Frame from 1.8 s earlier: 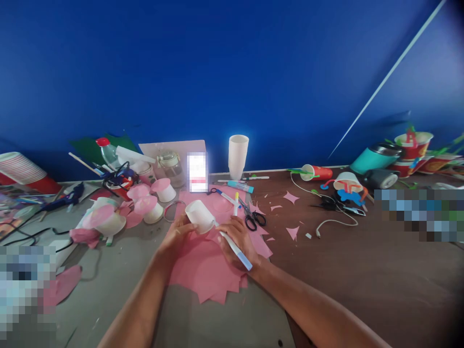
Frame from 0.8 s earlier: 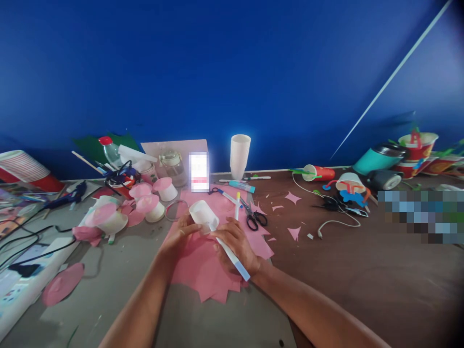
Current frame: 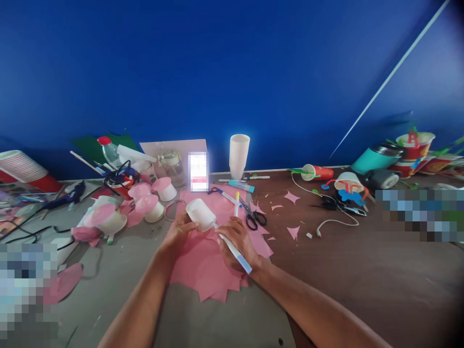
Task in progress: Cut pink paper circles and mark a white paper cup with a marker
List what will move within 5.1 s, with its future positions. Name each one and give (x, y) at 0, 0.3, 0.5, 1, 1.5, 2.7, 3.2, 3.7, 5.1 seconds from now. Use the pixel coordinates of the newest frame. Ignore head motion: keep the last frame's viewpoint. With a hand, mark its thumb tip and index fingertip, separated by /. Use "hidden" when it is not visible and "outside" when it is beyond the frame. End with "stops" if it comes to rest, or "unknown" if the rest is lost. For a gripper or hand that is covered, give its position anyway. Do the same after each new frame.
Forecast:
white marker with blue cap: (234, 250) (237, 253) (232, 256) (230, 255) (232, 250) (231, 254) (228, 254) (231, 254) (234, 237)
right hand: (219, 240)/(211, 235) (219, 241)/(209, 235) (214, 245)/(205, 236) (213, 243)/(203, 236) (217, 241)/(211, 237) (216, 242)/(206, 237) (214, 242)/(205, 234) (215, 243)/(207, 240) (223, 229)/(219, 213)

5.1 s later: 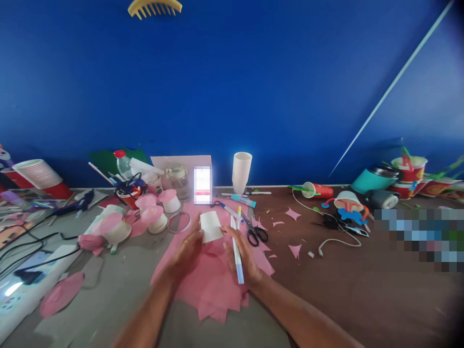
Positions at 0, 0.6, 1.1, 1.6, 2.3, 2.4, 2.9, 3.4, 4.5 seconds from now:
small white paper cup: (211, 226) (213, 236) stops
white marker with blue cap: (236, 251) (235, 252) (242, 254) stops
right hand: (226, 243)/(222, 227) (226, 245)/(221, 229) (231, 248)/(225, 228) (229, 241)/(226, 242) (227, 240)/(223, 244) stops

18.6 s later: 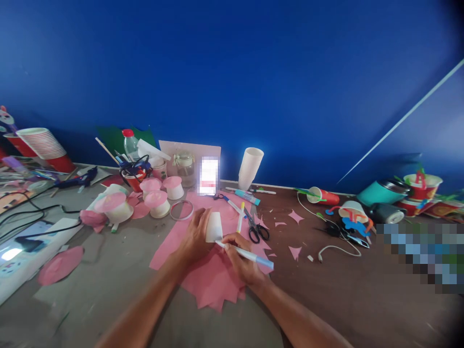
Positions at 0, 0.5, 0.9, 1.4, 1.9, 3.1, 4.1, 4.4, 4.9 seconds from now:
right hand: (224, 242)/(220, 246) (222, 244)/(218, 247) (226, 236)/(223, 239) (224, 242)/(220, 245) (225, 241)/(221, 244) (227, 241)/(223, 244) (231, 233)/(228, 237) (229, 234)/(226, 237) (228, 236)/(224, 238)

